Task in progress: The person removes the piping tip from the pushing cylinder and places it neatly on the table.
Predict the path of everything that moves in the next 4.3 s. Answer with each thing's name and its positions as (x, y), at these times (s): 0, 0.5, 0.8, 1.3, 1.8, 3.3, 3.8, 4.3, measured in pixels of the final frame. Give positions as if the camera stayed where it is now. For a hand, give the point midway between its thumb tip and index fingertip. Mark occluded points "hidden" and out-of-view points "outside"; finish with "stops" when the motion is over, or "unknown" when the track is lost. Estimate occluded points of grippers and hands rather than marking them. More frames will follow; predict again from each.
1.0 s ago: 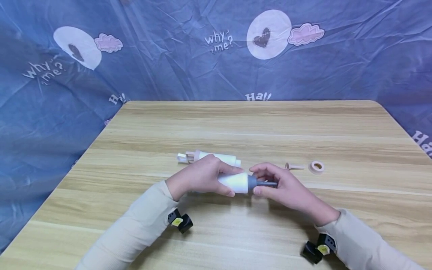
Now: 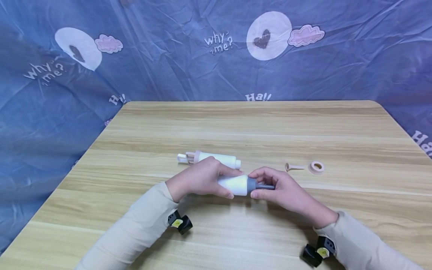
white piping cylinder with gray plunger: (229, 184) (228, 186) (227, 187) (228, 187) (228, 186) (223, 188) (220, 190) (219, 190)
left hand: (243, 188) (241, 190) (241, 189) (241, 190) (241, 189) (237, 191) (230, 193) (229, 193)

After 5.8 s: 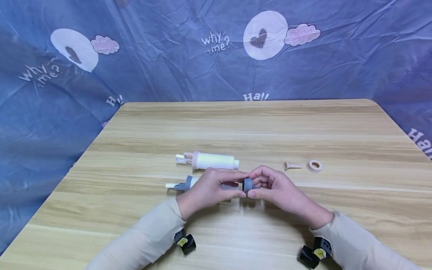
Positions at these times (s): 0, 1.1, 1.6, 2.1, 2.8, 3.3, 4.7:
gray screw ring: (248, 184) (237, 177) (240, 180) (244, 183) (243, 180) (245, 181) (288, 172)
gray piping tip: (257, 187) (248, 179) (248, 182) (236, 183) (235, 180) (237, 181) (269, 178)
left hand: (252, 188) (241, 178) (243, 182) (246, 184) (246, 182) (249, 182) (276, 180)
right hand: (252, 189) (261, 185) (258, 187) (256, 188) (257, 181) (251, 184) (296, 171)

